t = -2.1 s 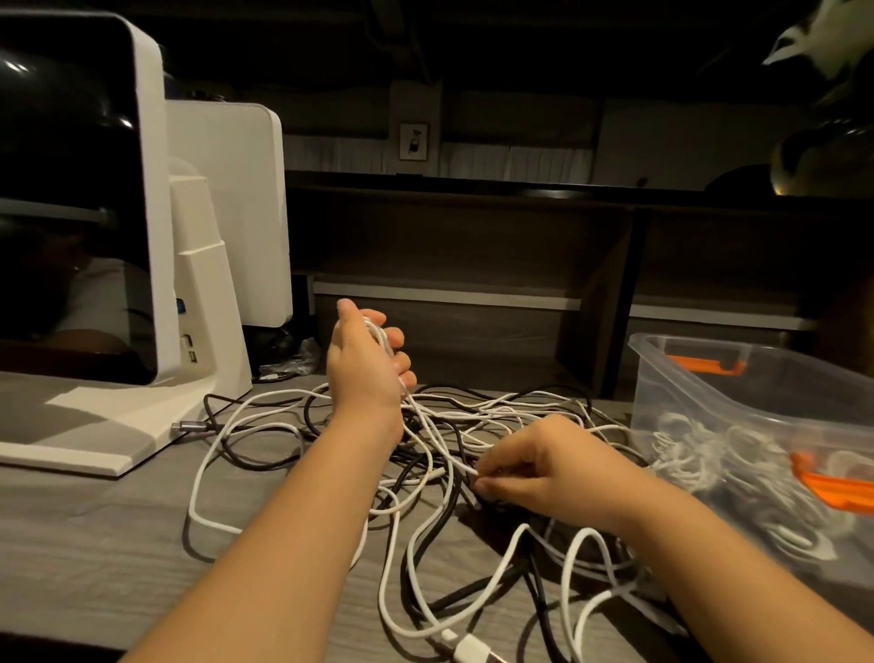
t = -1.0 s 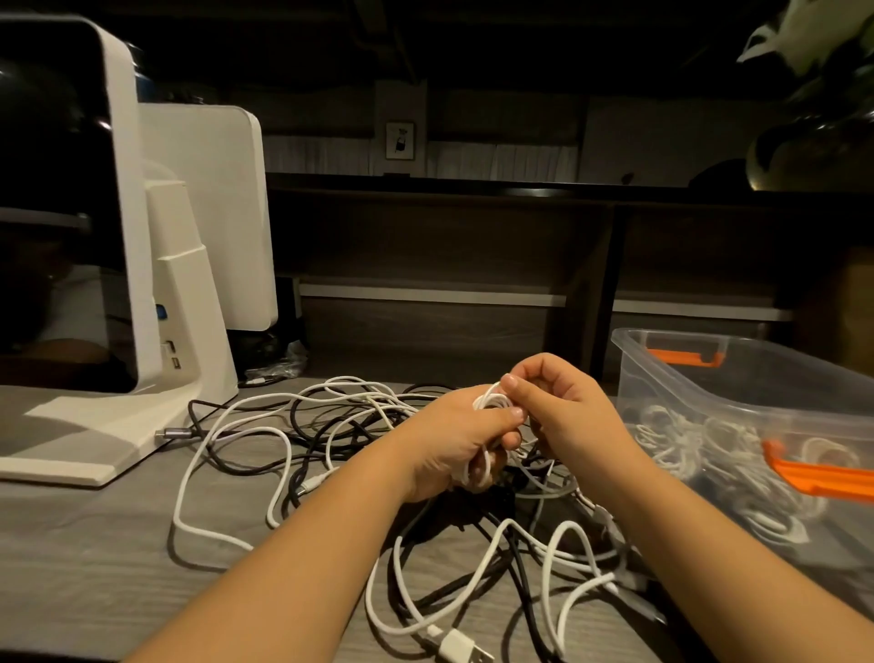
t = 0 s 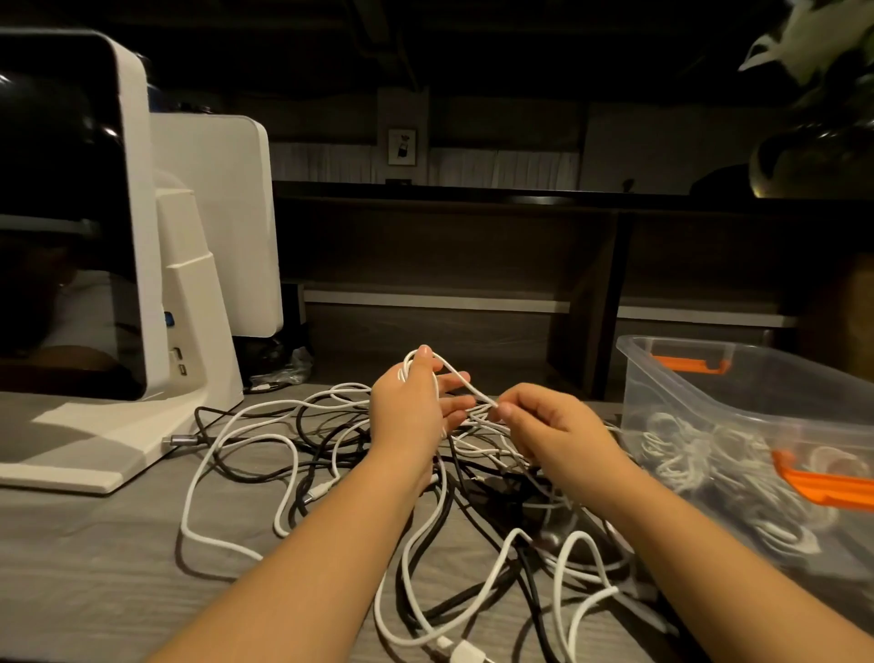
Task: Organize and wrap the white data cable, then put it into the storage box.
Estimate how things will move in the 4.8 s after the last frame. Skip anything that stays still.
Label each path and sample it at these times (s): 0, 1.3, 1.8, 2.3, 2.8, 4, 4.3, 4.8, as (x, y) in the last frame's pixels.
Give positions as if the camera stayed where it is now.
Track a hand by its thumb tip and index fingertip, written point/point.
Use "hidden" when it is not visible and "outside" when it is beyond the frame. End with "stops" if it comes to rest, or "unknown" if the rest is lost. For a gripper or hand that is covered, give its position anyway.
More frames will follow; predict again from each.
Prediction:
white data cable: (426, 366) (417, 367) (479, 457) (493, 451) (491, 461) (443, 366) (405, 357) (463, 385)
left hand: (423, 345)/(448, 361) (384, 315)/(426, 349) (525, 369)/(521, 448) (539, 401)/(529, 414) (550, 412)/(544, 472) (423, 327)/(459, 345) (374, 321)/(413, 333) (456, 351)/(481, 377)
right hand: (495, 404)/(487, 425) (457, 472)/(456, 485) (488, 423)/(485, 417) (500, 419)/(491, 431) (501, 427)/(518, 425) (512, 387)/(508, 411) (569, 390)/(535, 390) (519, 398)/(502, 368)

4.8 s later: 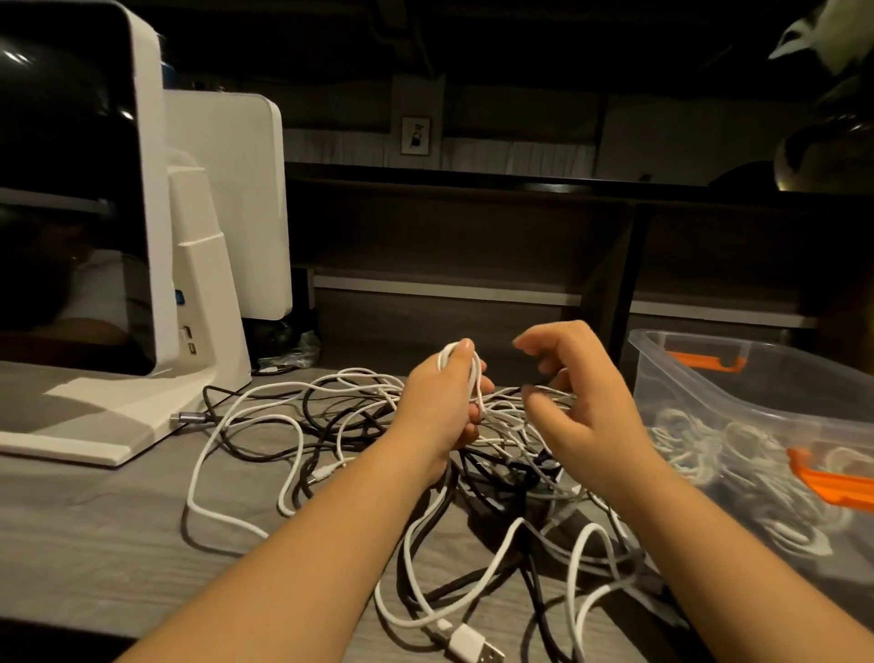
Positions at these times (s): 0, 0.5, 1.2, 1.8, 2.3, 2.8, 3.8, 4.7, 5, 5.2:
white data cable: (468, 372) (447, 372) (491, 418) (530, 428) (459, 359) (482, 392) (531, 427) (491, 368) (490, 372) (492, 376)
left hand: (462, 337)/(487, 365) (444, 339)/(473, 362) (503, 345)/(512, 419) (531, 431)/(550, 456) (452, 361)/(474, 357) (487, 391)/(490, 401) (536, 457)/(540, 375) (489, 346)/(499, 362) (488, 348)/(492, 384) (497, 360)/(497, 397)
right hand: (524, 386)/(508, 355) (505, 405)/(491, 416) (497, 402)/(488, 399) (513, 389)/(522, 405) (498, 407)/(507, 437) (492, 422)/(489, 436) (521, 408)/(516, 420) (502, 399)/(518, 433) (496, 396)/(509, 415) (497, 388)/(499, 389)

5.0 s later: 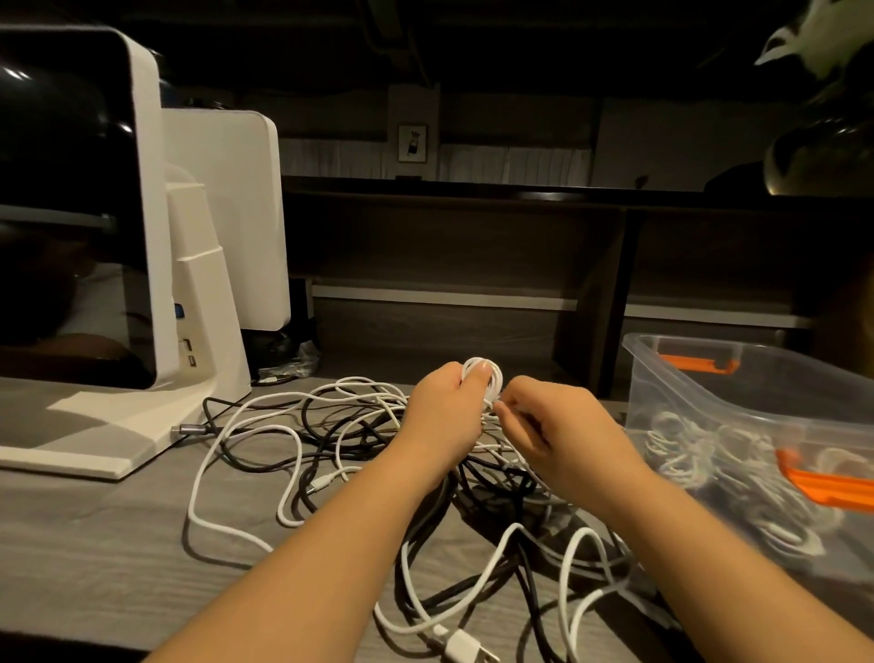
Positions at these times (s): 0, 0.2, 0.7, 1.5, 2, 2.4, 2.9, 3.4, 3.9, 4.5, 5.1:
white data cable: (485, 381) (487, 385) (501, 396) (521, 395) (519, 379) (563, 335) (751, 314) (720, 348) hidden hidden hidden
white data cable: hidden hidden hidden hidden hidden hidden hidden hidden hidden (534, 445) (518, 421)
left hand: (483, 357)/(487, 393) (492, 369)/(492, 406) (491, 363)/(514, 389) (523, 413)/(531, 386) (511, 380)/(533, 375) (560, 339)/(559, 312) (751, 344)/(753, 305) (732, 367)/(724, 322) (522, 382)/(531, 373) (510, 414)/(516, 431) (518, 378)/(536, 408)
right hand: (491, 405)/(504, 423) (492, 397)/(494, 398) (500, 396)/(507, 417) (517, 414)/(516, 408) (513, 382)/(519, 399) (558, 345)/(564, 351) (748, 320)/(767, 300) (708, 346)/(718, 324) (528, 372)/(525, 370) (572, 438)/(545, 439) (520, 422)/(508, 420)

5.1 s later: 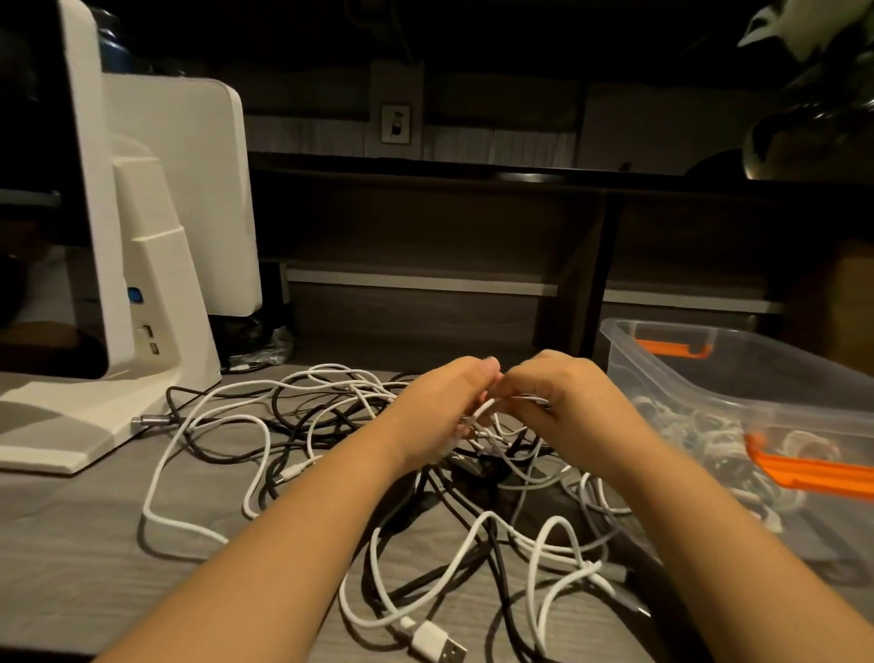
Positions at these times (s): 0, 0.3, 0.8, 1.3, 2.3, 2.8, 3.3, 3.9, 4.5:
white data cable: (494, 405) (478, 378) (415, 307) (473, 340) (419, 374) (418, 394) (450, 394) (489, 430) (480, 409)
left hand: (495, 361)/(513, 391) (498, 361)/(490, 396) (334, 279)/(360, 311) (429, 318)/(447, 353) (381, 301)/(407, 298) (385, 312)/(416, 316) (457, 324)/(497, 385) (518, 386)/(507, 431) (524, 409)/(517, 428)
right hand: (497, 405)/(485, 403) (491, 376)/(498, 369) (503, 373)/(497, 386) (500, 357)/(494, 375) (446, 410)/(451, 441) (434, 447)/(429, 462) (448, 413)/(439, 420) (490, 406)/(478, 406) (474, 378)/(484, 401)

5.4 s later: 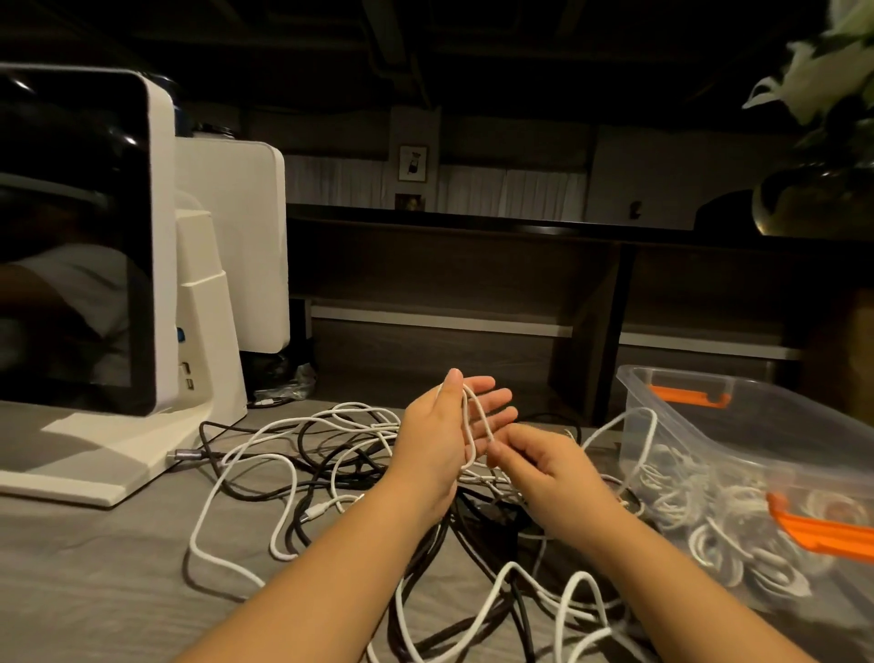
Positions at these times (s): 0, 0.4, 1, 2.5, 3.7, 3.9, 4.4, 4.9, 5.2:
white data cable: (475, 421) (422, 408) (395, 400) (503, 457) (443, 366) (422, 383) (396, 390) (389, 387) (403, 406)
left hand: (451, 368)/(494, 379) (393, 359)/(426, 360) (367, 362)/(405, 371) (538, 461)/(531, 476) (414, 352)/(443, 360) (384, 351)/(418, 351) (367, 347)/(389, 340) (355, 346)/(378, 337) (359, 349)/(383, 344)
right hand: (485, 443)/(478, 467) (470, 457)/(478, 486) (476, 474)/(447, 462) (512, 427)/(489, 436) (514, 443)/(517, 455) (490, 446)/(476, 445) (516, 443)/(502, 435) (479, 467)/(481, 475) (474, 478)/(459, 477)

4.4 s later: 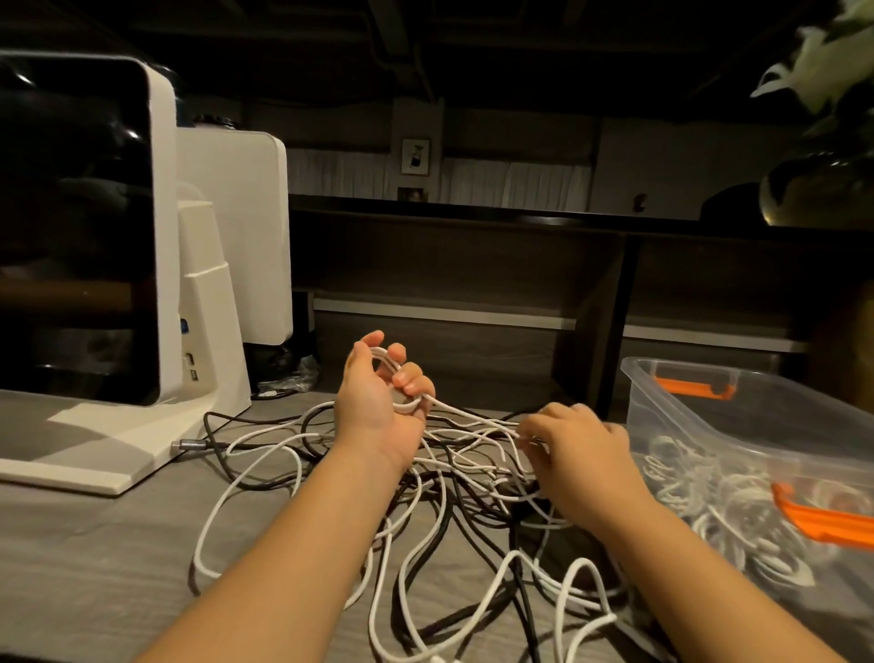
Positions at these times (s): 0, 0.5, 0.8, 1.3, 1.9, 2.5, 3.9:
white data cable: (397, 383) (390, 379) (405, 398) (456, 406) (482, 475) (492, 432) (420, 384)
left hand: (369, 339)/(390, 332) (357, 338)/(379, 330) (361, 341)/(384, 336) (444, 349)/(482, 392) (541, 466)/(534, 480) (499, 393)/(514, 426) (389, 340)/(408, 334)
right hand: (517, 435)/(504, 427) (480, 459)/(482, 467) (475, 470)/(460, 469) (460, 466)/(449, 473) (490, 453)/(496, 447) (514, 437)/(487, 420) (530, 410)/(517, 416)

